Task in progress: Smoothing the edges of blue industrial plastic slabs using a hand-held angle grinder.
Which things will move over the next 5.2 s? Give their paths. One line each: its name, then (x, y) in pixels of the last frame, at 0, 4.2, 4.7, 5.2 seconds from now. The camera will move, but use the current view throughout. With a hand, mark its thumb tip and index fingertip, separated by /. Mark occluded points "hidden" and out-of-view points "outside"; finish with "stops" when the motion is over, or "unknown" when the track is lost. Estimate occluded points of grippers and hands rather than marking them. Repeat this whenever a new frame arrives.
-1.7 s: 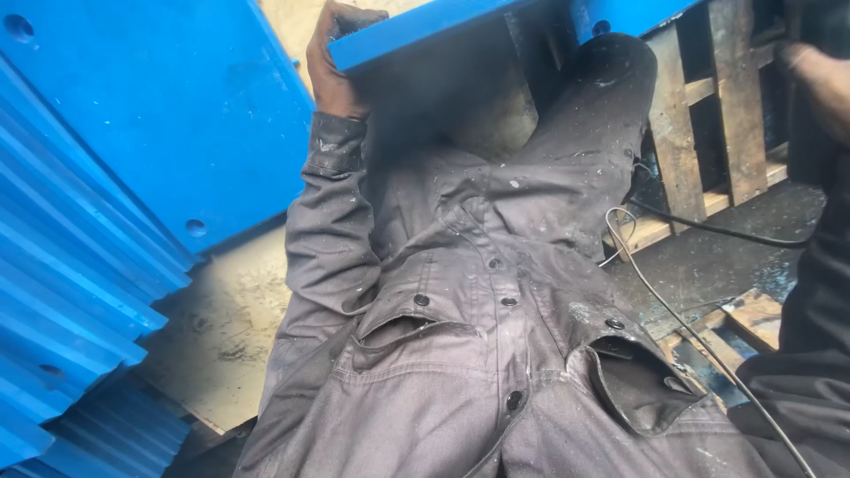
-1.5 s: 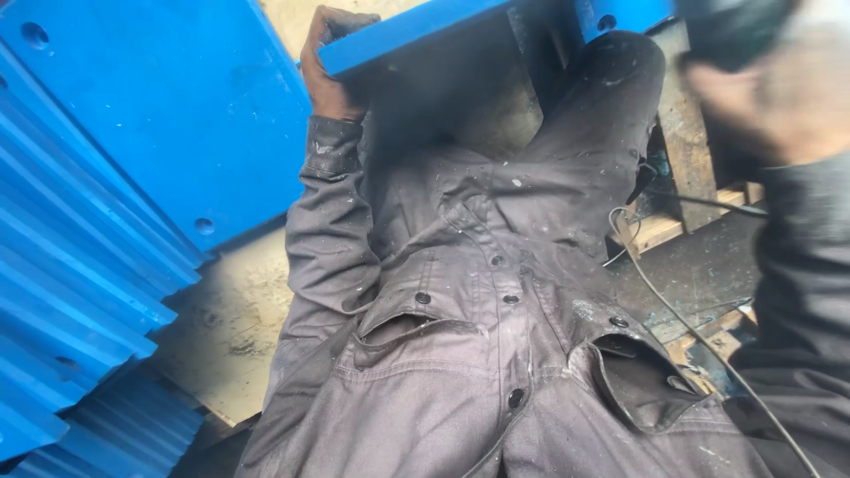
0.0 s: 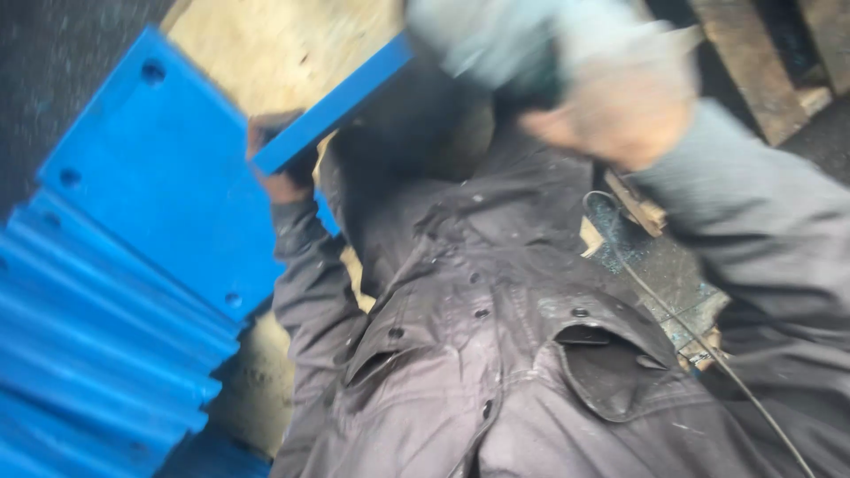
blue plastic slab: (348, 96) (455, 119) hidden hidden
angle grinder: (511, 46) hidden hidden (804, 161)
left hand: (299, 118)/(296, 116) (358, 174)/(342, 156) unknown

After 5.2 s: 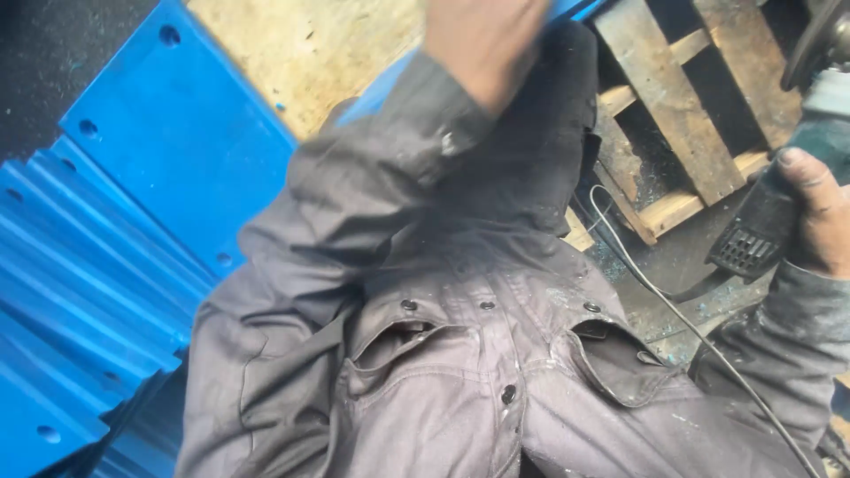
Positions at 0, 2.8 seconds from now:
angle grinder: (804, 159) (338, 99)
right hand: (798, 171)/(770, 180) (379, 147)/(312, 53)

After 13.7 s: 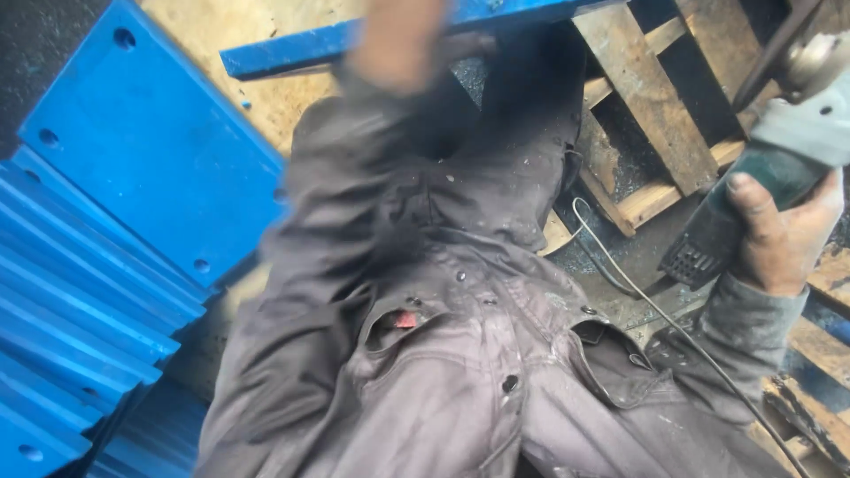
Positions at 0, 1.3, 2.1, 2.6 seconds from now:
blue plastic slab: (438, 24) (355, 57) (517, 10) (425, 48)
angle grinder: (770, 166) (440, 108) (339, 130) (661, 72)
left hand: (460, 60)/(439, 11) (322, 76)/(314, 60) (340, 74)/(336, 63) (349, 79)/(340, 64)
right hand: (739, 180)/(795, 130) (455, 149)/(460, 77) (371, 170)/(345, 96) (620, 111)/(658, 47)

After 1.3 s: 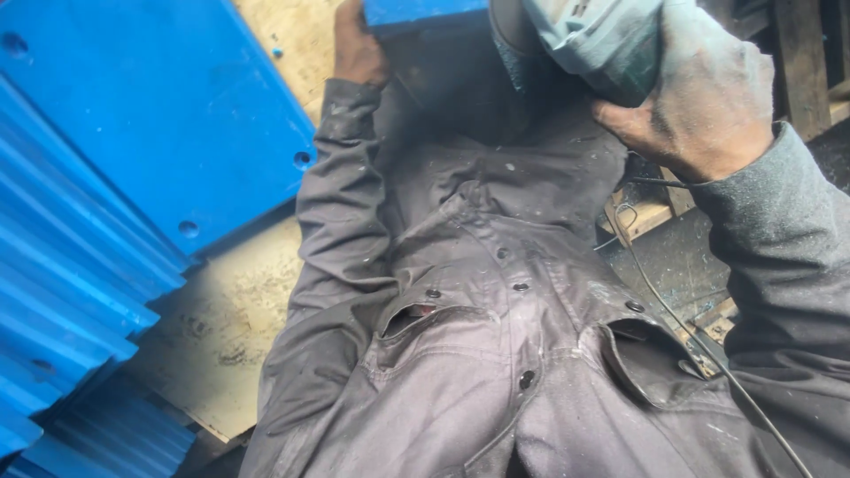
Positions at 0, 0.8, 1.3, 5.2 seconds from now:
blue plastic slab: (432, 11) outside (519, 13) (548, 79)
angle grinder: (604, 53) (495, 58) (778, 65) hidden
left hand: (390, 24)/(388, 5) (424, 22)/(422, 9) (426, 31)/(423, 12) (441, 76)/(431, 52)
right hand: (601, 102)/(651, 19) (506, 112)/(538, 12) (727, 99)/(776, 42) unknown

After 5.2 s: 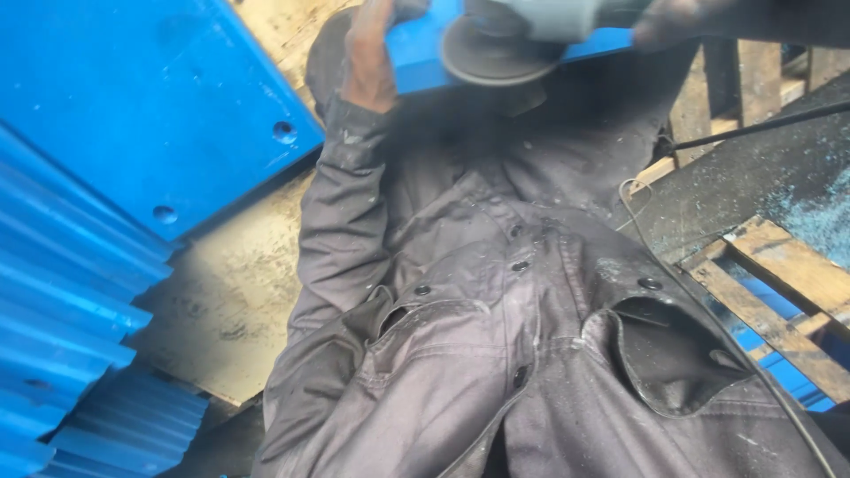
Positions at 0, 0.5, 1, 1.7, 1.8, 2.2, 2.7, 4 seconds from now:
blue plastic slab: (558, 40) (589, 29) outside (450, 6) outside outside outside outside
angle grinder: hidden hidden (818, 183) (778, 180) (773, 170) (770, 151) outside outside
left hand: (431, 36)/(417, 6) (417, 39)/(407, 23) (435, 24)/outside outside outside outside outside outside

